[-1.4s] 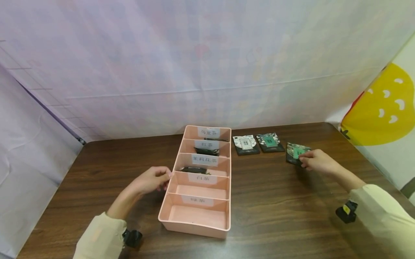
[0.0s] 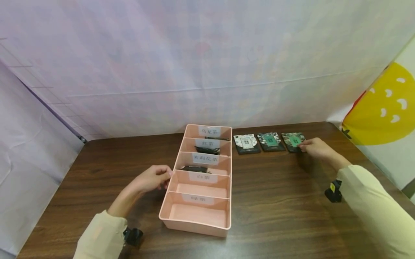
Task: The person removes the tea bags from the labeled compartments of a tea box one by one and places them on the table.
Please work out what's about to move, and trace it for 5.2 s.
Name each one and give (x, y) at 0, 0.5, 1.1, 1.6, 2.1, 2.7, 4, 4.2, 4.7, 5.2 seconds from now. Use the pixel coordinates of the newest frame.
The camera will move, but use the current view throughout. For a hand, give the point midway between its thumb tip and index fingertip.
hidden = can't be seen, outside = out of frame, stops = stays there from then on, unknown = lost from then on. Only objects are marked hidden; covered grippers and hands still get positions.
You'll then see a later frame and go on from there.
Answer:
right hand: (304, 146) (302, 144) (301, 144) (301, 143) (299, 139) (290, 135) (266, 136) (261, 137) (251, 141) (240, 147)

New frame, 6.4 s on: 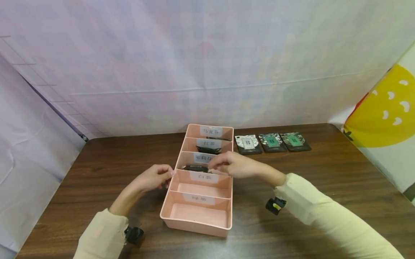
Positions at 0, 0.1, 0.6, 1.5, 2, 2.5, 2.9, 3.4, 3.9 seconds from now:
tea bag with red-orange label: (195, 168) (195, 168) (195, 169) (197, 168) (200, 165) (204, 161) (207, 155) (214, 146) hidden
right hand: (219, 167) (218, 168) (216, 170) (218, 164) (222, 158) (226, 153) (230, 146) (239, 137) unknown

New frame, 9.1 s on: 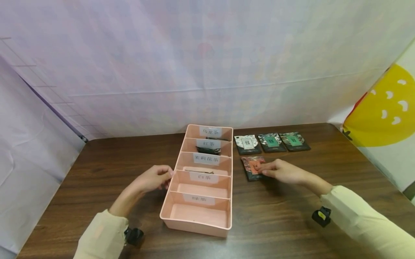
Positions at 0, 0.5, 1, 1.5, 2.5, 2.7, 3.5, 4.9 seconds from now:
right hand: (264, 170) (264, 168) (266, 164) (264, 155) (248, 152) (246, 152) (234, 156) (217, 173)

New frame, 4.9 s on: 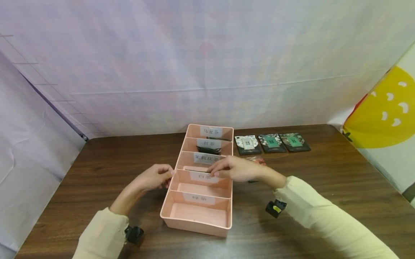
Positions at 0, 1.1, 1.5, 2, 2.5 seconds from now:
right hand: (217, 173) (219, 173) (221, 172) (222, 170) (225, 164)

